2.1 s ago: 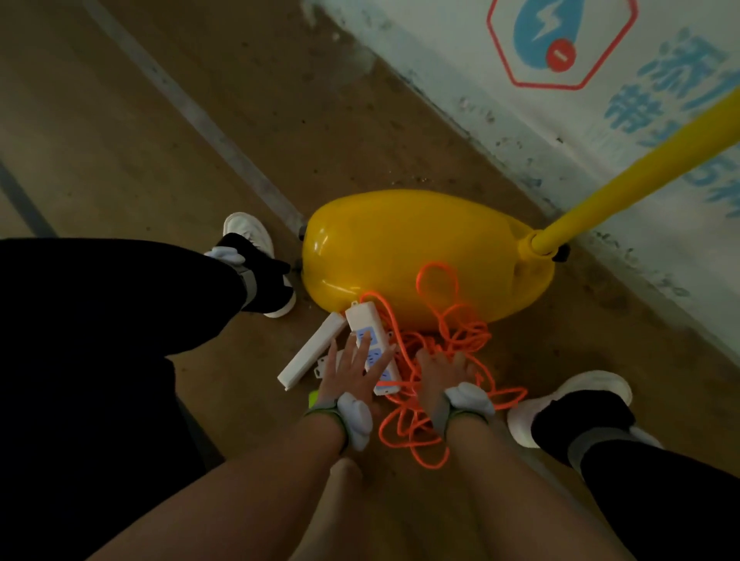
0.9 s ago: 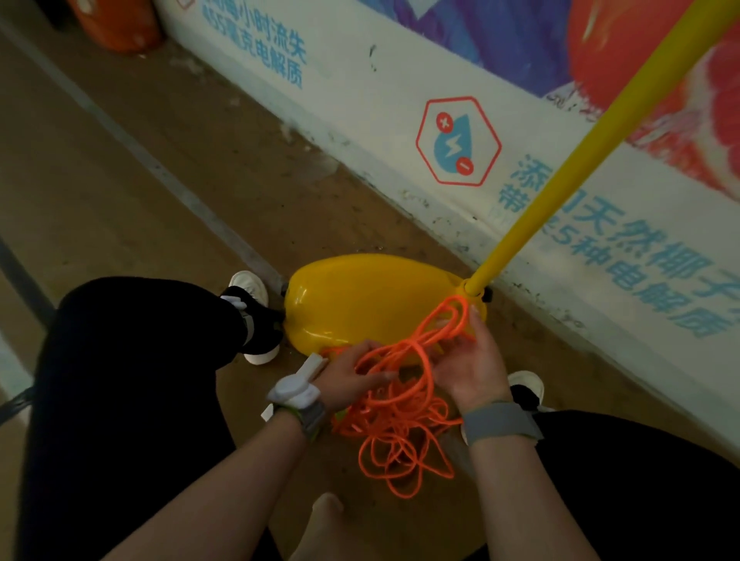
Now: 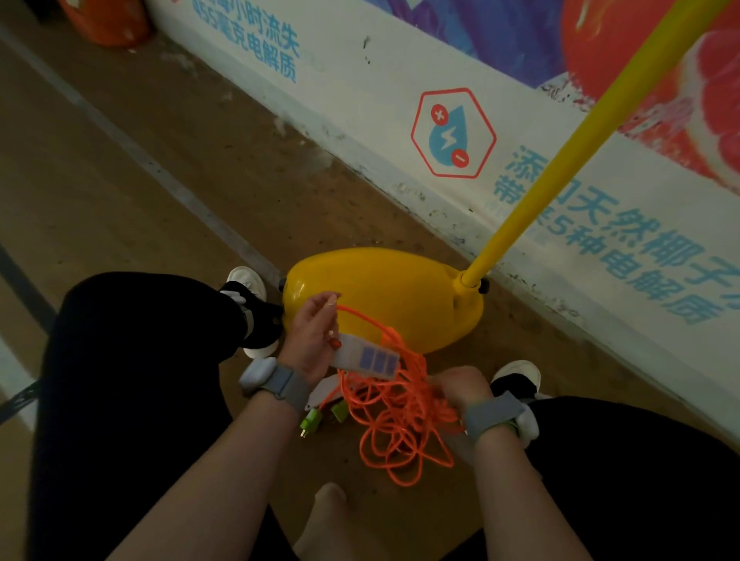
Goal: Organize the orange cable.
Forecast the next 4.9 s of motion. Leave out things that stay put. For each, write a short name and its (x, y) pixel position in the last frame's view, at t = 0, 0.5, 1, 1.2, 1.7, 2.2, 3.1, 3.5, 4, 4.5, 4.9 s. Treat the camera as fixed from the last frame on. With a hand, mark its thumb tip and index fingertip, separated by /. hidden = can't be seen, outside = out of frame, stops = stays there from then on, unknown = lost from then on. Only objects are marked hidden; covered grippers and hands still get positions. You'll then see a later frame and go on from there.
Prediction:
orange cable: (395, 405) (388, 405) (386, 403) (385, 399) (394, 393) (387, 390) (389, 403) (394, 399) (392, 394) (389, 395) (374, 375)
white power strip with blue sockets: (367, 357) (255, 378) (269, 358) (269, 358) (265, 370) stops
left hand: (332, 300)/(341, 297) (380, 351)/(387, 358) (380, 356)/(374, 343) (373, 356)/(372, 342) (358, 330)/(368, 329) (349, 316)/(366, 322) (368, 348)/(367, 358) (378, 348)/(377, 357) (320, 312)/(327, 328) (360, 349)/(357, 349) unknown
right hand: (422, 379)/(430, 393) (407, 339)/(412, 354) (377, 362)/(400, 358) (420, 358)/(425, 352) (435, 327)/(435, 342) (414, 392)/(426, 357) (367, 386)/(424, 338) (427, 356)/(432, 359) (422, 354)/(423, 343) (431, 337)/(430, 337) (384, 393)/(374, 382)

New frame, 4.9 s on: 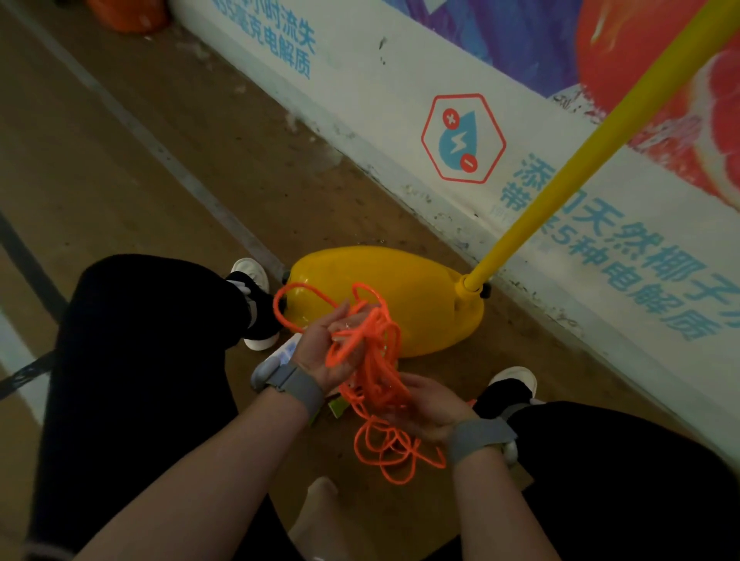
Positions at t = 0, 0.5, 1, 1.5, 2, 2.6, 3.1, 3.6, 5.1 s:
orange cable: (376, 372) (390, 386) (383, 371) (396, 384) (394, 390) (390, 393) (391, 396) (393, 403) (391, 396)
right hand: (385, 390)/(376, 379) (394, 364)/(403, 342) (373, 370)/(368, 368) (439, 357)/(438, 332) (426, 332)/(420, 336) (407, 370)/(407, 368) (418, 353)/(421, 352) (429, 388)/(422, 391) (418, 385)/(440, 375)

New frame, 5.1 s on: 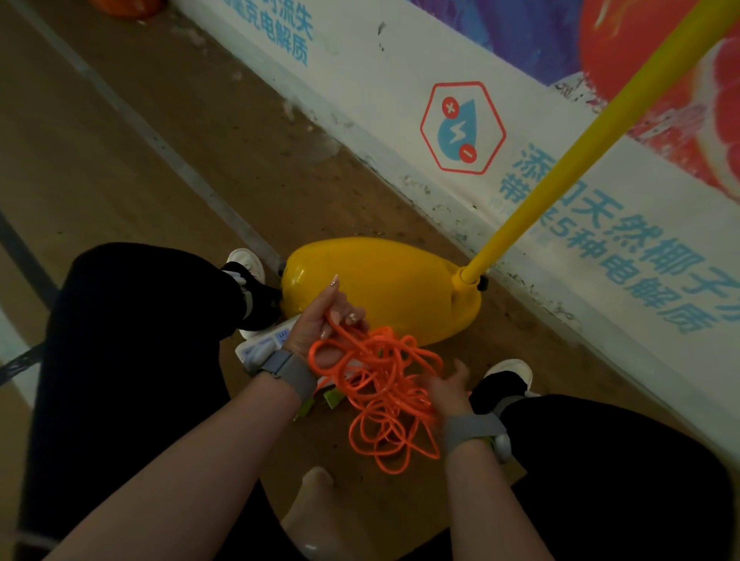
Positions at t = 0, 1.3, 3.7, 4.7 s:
orange cable: (384, 387) (372, 384) (378, 388) (364, 371)
left hand: (346, 283)/(334, 323) (323, 305)/(329, 316) (374, 353)/(376, 364) (341, 317)/(351, 321)
right hand: (411, 376)/(434, 367) (392, 375)/(384, 373) (402, 353)/(401, 335) (370, 378)/(360, 390)

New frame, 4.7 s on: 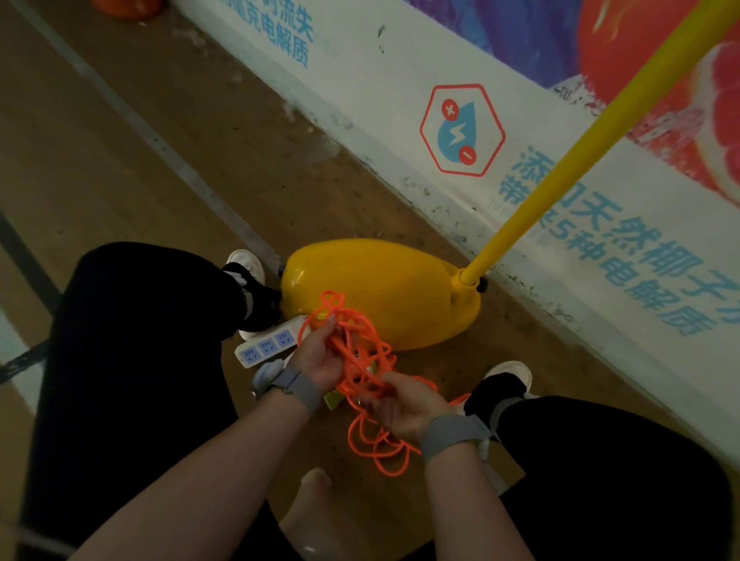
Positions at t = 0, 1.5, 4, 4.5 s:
orange cable: (364, 372) (386, 379) (378, 398) (370, 396)
left hand: (341, 318)/(351, 322) (328, 352)/(334, 348) (373, 354)/(378, 352) (329, 334)/(336, 335)
right hand: (370, 379)/(360, 391) (435, 375)/(434, 362) (400, 352)/(404, 339) (373, 376)/(385, 353)

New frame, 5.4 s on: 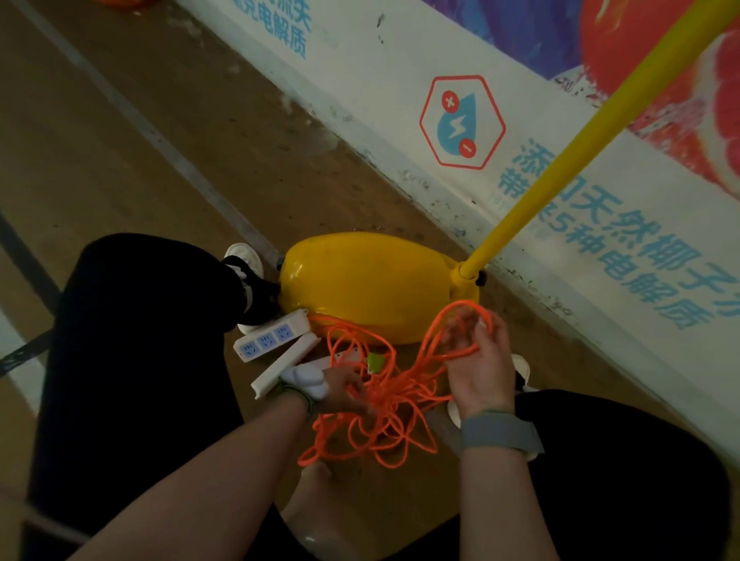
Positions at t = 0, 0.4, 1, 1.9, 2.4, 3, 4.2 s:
orange cable: (387, 391) (377, 392) (368, 381) (374, 364) stops
left hand: (384, 406)/(368, 400) (374, 366)/(370, 384) (370, 330)/(373, 341) (367, 351)/(374, 366) (383, 347)/(386, 348) (370, 325)/(365, 352) (363, 321)/(381, 335)
right hand: (474, 319)/(477, 311) (421, 341)/(440, 317) (369, 404)/(374, 361) (414, 341)/(401, 367) (404, 349)/(389, 350) (398, 371)/(400, 368) (366, 380)/(406, 349)

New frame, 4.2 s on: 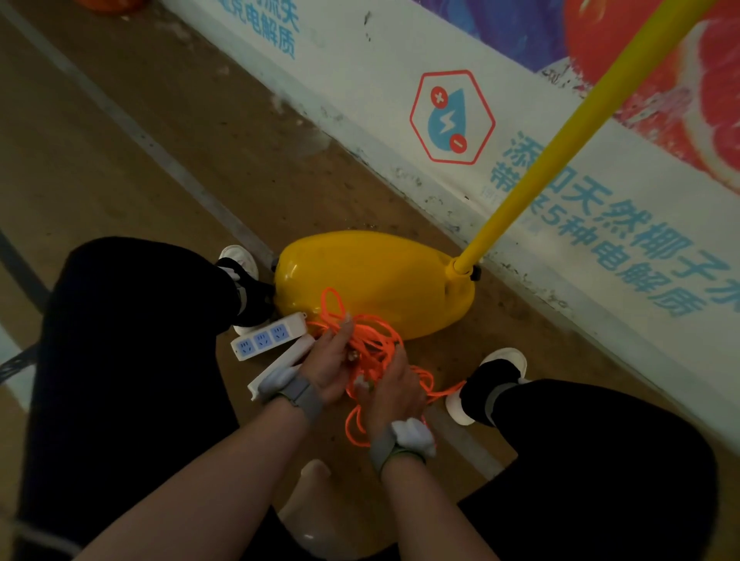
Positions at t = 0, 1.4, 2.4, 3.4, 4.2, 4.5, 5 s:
orange cable: (372, 359) (367, 370) (372, 383) (372, 386) (368, 391) (368, 382) (374, 382)
left hand: (355, 318)/(373, 331) (363, 343)/(360, 350) (370, 349)/(378, 345) (370, 354)/(391, 320) (357, 349)/(364, 333) (396, 403)/(388, 412) (354, 300)/(360, 321)
right hand: (360, 377)/(400, 345) (380, 378)/(385, 377) (393, 382)/(398, 379) (369, 356)/(358, 354) (428, 341)/(420, 347) (396, 354)/(393, 351) (378, 395)/(383, 378)

